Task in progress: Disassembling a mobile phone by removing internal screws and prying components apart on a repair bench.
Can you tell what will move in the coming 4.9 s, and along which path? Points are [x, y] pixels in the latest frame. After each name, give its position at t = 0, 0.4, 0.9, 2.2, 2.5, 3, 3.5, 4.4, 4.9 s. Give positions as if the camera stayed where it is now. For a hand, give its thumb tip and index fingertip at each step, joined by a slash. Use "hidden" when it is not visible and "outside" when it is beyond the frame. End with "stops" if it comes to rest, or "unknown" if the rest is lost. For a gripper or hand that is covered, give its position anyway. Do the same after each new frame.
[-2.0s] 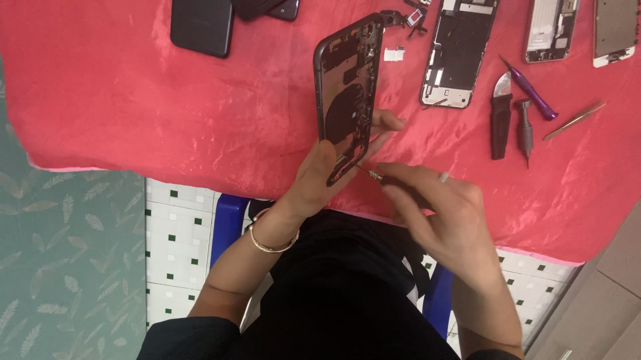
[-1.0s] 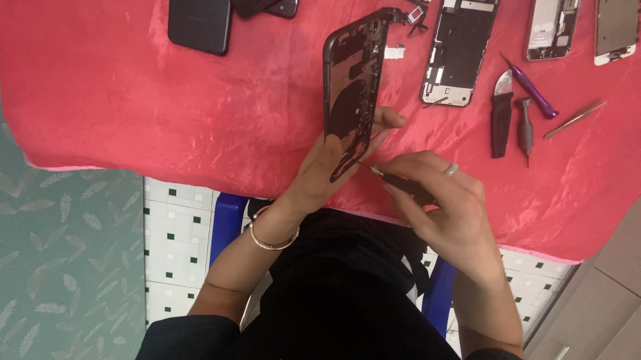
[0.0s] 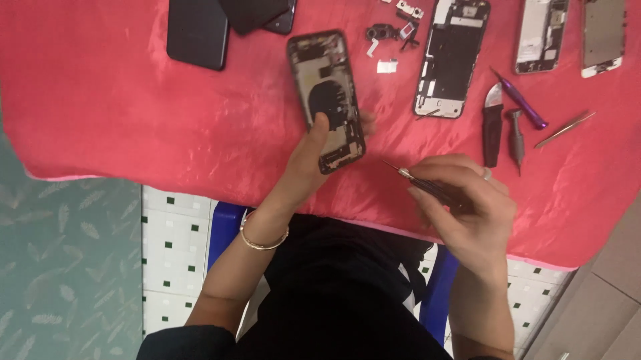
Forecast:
black phone rear housing: [325, 101] [338, 95] [339, 76] stops
black precision screwdriver: [429, 187] [461, 177] [478, 152] [501, 112] [501, 114] [496, 99] [510, 101] [515, 110] [517, 105]
left hand: [322, 114]/[366, 113] [345, 125]/[330, 140] [441, 128]/[441, 104] [477, 47]/[479, 40] [474, 46]/[478, 34] [434, 49]/[435, 42] [458, 43]/[467, 53] [483, 26]/[498, 39] [470, 42]/[473, 34]
right hand: [409, 188]/[416, 174] [443, 178]/[454, 167] [456, 152]/[468, 141] [480, 109]/[497, 102] [483, 110]/[498, 103] [490, 99]/[495, 90] [508, 99]/[512, 92] [509, 107]/[515, 99] [512, 100]/[515, 97]

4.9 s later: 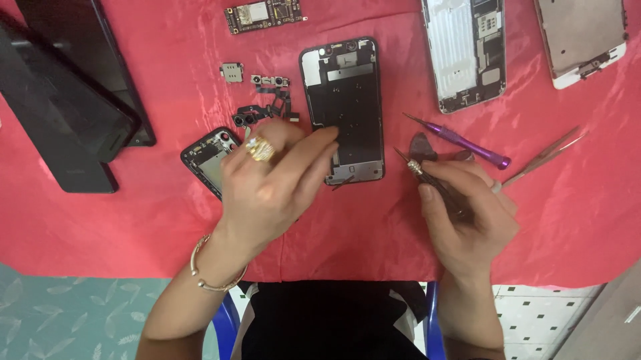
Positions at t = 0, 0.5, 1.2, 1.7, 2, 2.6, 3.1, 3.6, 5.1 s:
black phone rear housing: [214, 164] [214, 164] [225, 173] [191, 232] [180, 241] [163, 283] [156, 305] [153, 327] [182, 284]
black precision screwdriver: [433, 183] [337, 229] [255, 247] [248, 305] [286, 325] outside outside outside [252, 326]
left hand: [330, 139]/[329, 130] [196, 214]/[168, 195] [205, 222]/[210, 193] [187, 300]/[171, 258] [169, 315]/[165, 250] [98, 359]/[199, 290] outside/[197, 311] outside/[192, 323] outside/[196, 282]
right hand: [424, 179]/[431, 169] [326, 227]/[321, 217] [250, 247]/[243, 233] [246, 303]/[241, 292] [286, 323]/[282, 315] [265, 358]/[266, 354] outside outside [251, 326]/[250, 318]

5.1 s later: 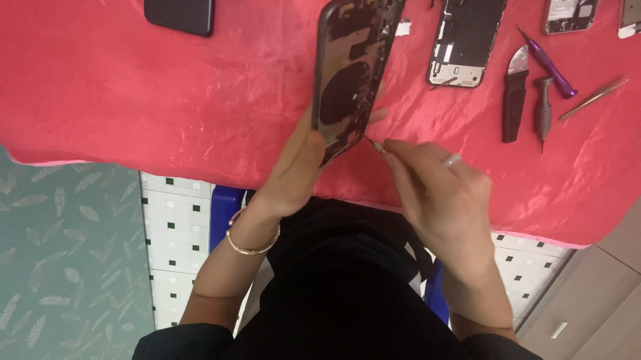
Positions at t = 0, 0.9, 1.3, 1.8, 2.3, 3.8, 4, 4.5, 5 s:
black phone rear housing: [353, 80] [349, 75] [354, 81] [360, 84] [359, 83] [348, 56] [346, 50] stops
black precision screwdriver: [391, 156] [392, 151] [396, 162] [401, 163] [402, 164] [443, 186] [449, 191] [454, 192] [495, 153]
left hand: [317, 135]/[360, 87] [353, 135]/[353, 84] [352, 139]/[355, 81] [353, 151]/[354, 79] [352, 147]/[351, 78] [340, 85]/[307, 22] [345, 99]/[355, 78] [414, 175]/[417, 156] [449, 110]/[452, 103]
right hand: [390, 156]/[391, 147] [382, 153]/[383, 138] [385, 163]/[379, 141] [391, 164]/[386, 147] [384, 165]/[386, 134] [418, 181]/[434, 172] [426, 183]/[444, 178] [432, 182]/[446, 180] [470, 149]/[480, 139]

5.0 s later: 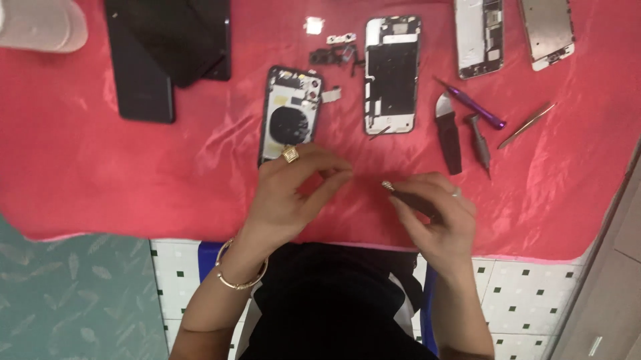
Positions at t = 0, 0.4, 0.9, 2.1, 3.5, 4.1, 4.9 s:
black precision screwdriver: [409, 198] [404, 181] [397, 187] [392, 164] [398, 165] stops
black-handled pry knife: [448, 133] [448, 133] [448, 133] [448, 133] [453, 107] [441, 101] [446, 105]
left hand: [347, 173]/[349, 168] [401, 87]/[402, 81] [409, 58]/[409, 53] [385, 68]/[387, 58] [261, 80]/[256, 76] [261, 78]/[257, 74] [262, 73]/[261, 74]
right hand: [391, 196]/[396, 187] [394, 175]/[395, 167] [390, 177]/[393, 165] [398, 161]/[399, 152] [459, 111]/[476, 97] [456, 104]/[466, 92] [457, 108]/[470, 95]

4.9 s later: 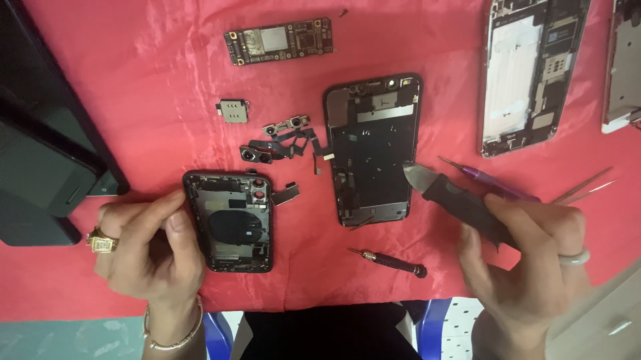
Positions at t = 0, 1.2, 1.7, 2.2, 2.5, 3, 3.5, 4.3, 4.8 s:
black-handled pry knife: [459, 202] [434, 196] [431, 194] [435, 193] [432, 192] [429, 195] [426, 195] [422, 201] [424, 203]
right hand: [474, 213]/[497, 199] [450, 205]/[473, 192] [449, 203]/[470, 191] [454, 202]/[473, 192] [456, 198]/[474, 186] [452, 205]/[470, 188] [450, 200]/[468, 191] [441, 211]/[462, 194] [444, 210]/[467, 199]

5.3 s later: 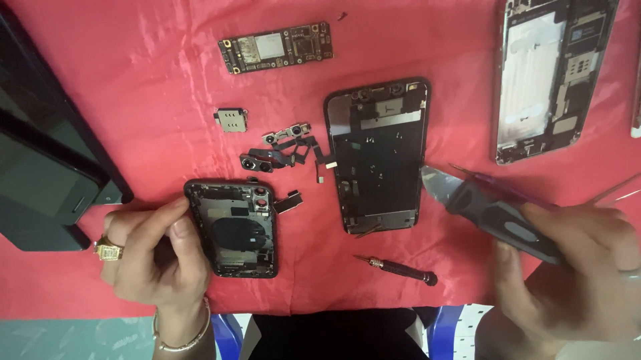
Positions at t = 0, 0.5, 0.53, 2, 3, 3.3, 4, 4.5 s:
black-handled pry knife: [486, 211] [446, 224] [444, 223] [438, 217] [434, 218] [431, 213] [437, 212] [434, 217]
right hand: [507, 230]/[543, 210] [465, 234]/[491, 219] [463, 230]/[489, 217] [451, 229]/[480, 209] [451, 228]/[475, 208] [451, 222]/[472, 206] [460, 216]/[483, 208] [456, 223]/[475, 215]

